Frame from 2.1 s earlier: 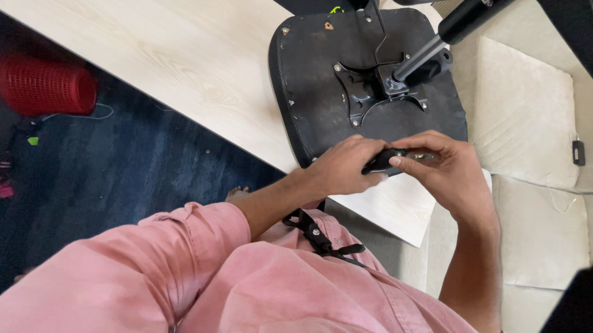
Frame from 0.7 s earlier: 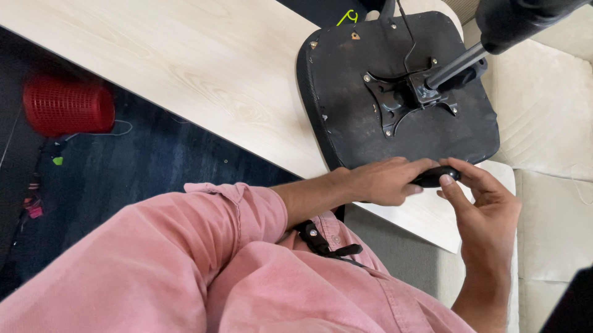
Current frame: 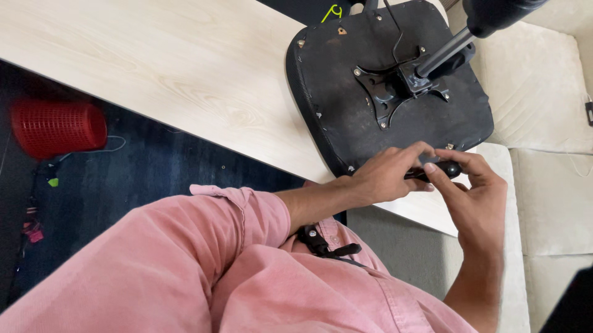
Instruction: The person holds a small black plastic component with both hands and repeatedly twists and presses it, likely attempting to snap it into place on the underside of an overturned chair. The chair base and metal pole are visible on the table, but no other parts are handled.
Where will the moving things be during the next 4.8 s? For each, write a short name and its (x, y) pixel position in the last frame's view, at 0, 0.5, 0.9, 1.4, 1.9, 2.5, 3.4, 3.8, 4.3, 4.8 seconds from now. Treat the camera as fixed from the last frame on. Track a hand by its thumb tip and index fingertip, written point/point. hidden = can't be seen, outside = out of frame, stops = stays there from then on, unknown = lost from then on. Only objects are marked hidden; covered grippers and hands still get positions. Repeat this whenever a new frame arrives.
black-handled screwdriver: (426, 171) (426, 169) (427, 167) (429, 168) (425, 169) (423, 180) (410, 166) (413, 162) (418, 163) (418, 164)
left hand: (429, 189)/(426, 157) (420, 181)/(425, 154) (423, 179)/(422, 151) (425, 179)/(428, 146) (426, 183)/(425, 147) (411, 189)/(427, 160) (412, 180)/(406, 164) (414, 178)/(413, 158) stops
right hand: (430, 169)/(436, 156) (428, 170)/(433, 151) (428, 166)/(433, 144) (435, 169)/(437, 145) (433, 173)/(434, 151) (429, 181)/(434, 161) (423, 163)/(433, 145) (430, 160)/(431, 139) (437, 157)/(440, 143) (433, 156)/(437, 144)

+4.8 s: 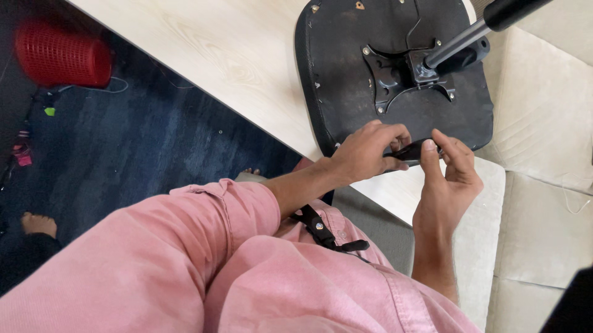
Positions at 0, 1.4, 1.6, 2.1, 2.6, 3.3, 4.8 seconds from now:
left hand: (403, 170)/(402, 145) (404, 171)/(402, 142) (401, 162)/(409, 140) (403, 159)/(412, 138) (410, 165)/(417, 140) (412, 171)/(407, 143) (414, 170)/(412, 142)
right hand: (427, 143)/(432, 132) (406, 146)/(416, 134) (415, 149)/(429, 125) (420, 151)/(429, 134) (421, 149)/(426, 132) (420, 145)/(430, 139) (425, 152)/(431, 136)

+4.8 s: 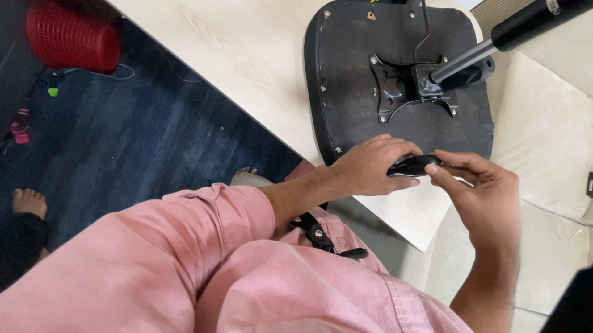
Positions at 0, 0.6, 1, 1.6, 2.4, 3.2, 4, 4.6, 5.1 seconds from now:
black-handled screwdriver: (410, 166) (411, 166) (408, 166) (413, 162) (415, 167) (409, 167) (397, 169) (399, 164) (400, 164)
left hand: (418, 185)/(417, 157) (405, 183)/(407, 163) (395, 177)/(395, 168) (402, 176)/(403, 162) (409, 180)/(413, 157) (401, 180)/(406, 163) (403, 184)/(405, 168) (408, 187)/(395, 159) (412, 178)/(405, 163)
right hand: (430, 168)/(437, 153) (431, 169)/(442, 158) (428, 170)/(432, 148) (433, 173)/(438, 150) (426, 155)/(443, 183) (418, 175)/(427, 150) (412, 171)/(427, 182) (414, 175)/(412, 155) (405, 156)/(425, 139)

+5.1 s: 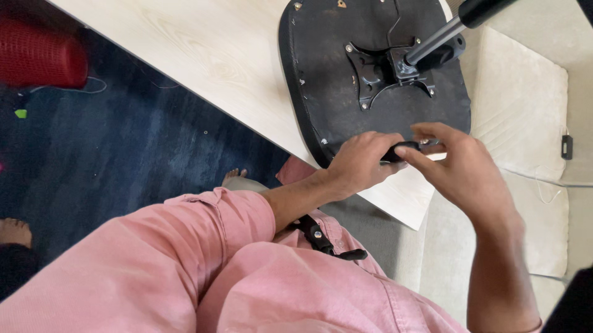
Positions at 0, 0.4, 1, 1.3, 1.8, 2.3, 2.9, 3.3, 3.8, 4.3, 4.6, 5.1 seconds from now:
black-handled screwdriver: (393, 153) (393, 153) (390, 157) (388, 161) (385, 162) (391, 156) stops
left hand: (405, 166)/(397, 151) (394, 165)/(394, 149) (356, 164)/(353, 162) (352, 166)/(355, 165) (356, 168)/(350, 168) (399, 169)/(400, 149) (399, 174)/(411, 140) (395, 171)/(407, 140) (401, 179)/(406, 143) (401, 171)/(406, 138) (401, 173)/(407, 129) (398, 171)/(399, 150)
right hand: (397, 145)/(414, 125) (406, 142)/(416, 153) (415, 143)/(429, 159) (413, 171)/(406, 149) (400, 152)/(413, 170) (398, 146)/(414, 131) (411, 160)/(418, 143) (408, 157)/(411, 137) (411, 156)/(423, 159) (410, 153)/(421, 139) (406, 144)/(419, 148) (404, 146)/(422, 161)

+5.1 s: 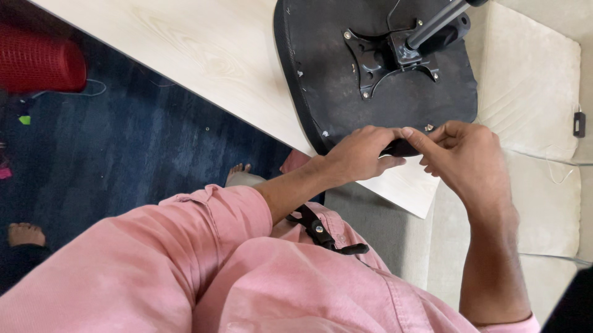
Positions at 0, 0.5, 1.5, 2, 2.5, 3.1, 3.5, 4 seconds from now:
left hand: (402, 164)/(403, 142) (397, 154)/(404, 134) (406, 157)/(409, 132) (400, 159)/(403, 133) (404, 163)/(407, 135) (399, 166)/(399, 141) (401, 165)/(400, 137) (402, 159)/(407, 136)
right hand: (407, 138)/(427, 154) (415, 155)/(408, 135) (411, 150)/(401, 125) (411, 148)/(411, 130) (411, 150)/(410, 132) (414, 144)/(424, 136) (416, 142)/(424, 140) (413, 149)/(430, 133)

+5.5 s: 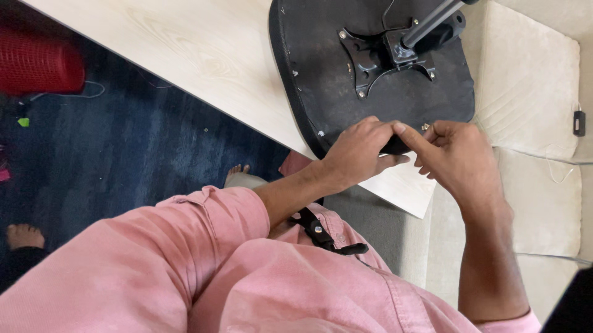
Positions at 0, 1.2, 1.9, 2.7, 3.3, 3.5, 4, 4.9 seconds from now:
left hand: (406, 163)/(399, 138) (403, 174)/(401, 146) (403, 169)/(397, 139) (409, 168)/(404, 134) (408, 162)/(406, 136) (412, 165)/(407, 130) (409, 168)/(404, 132) (405, 160)/(410, 129)
right hand: (403, 135)/(424, 159) (412, 153)/(418, 140) (407, 145)/(423, 153) (413, 148)/(424, 142) (410, 145)/(424, 135) (412, 151)/(418, 134) (409, 144)/(423, 138) (415, 153)/(417, 136)

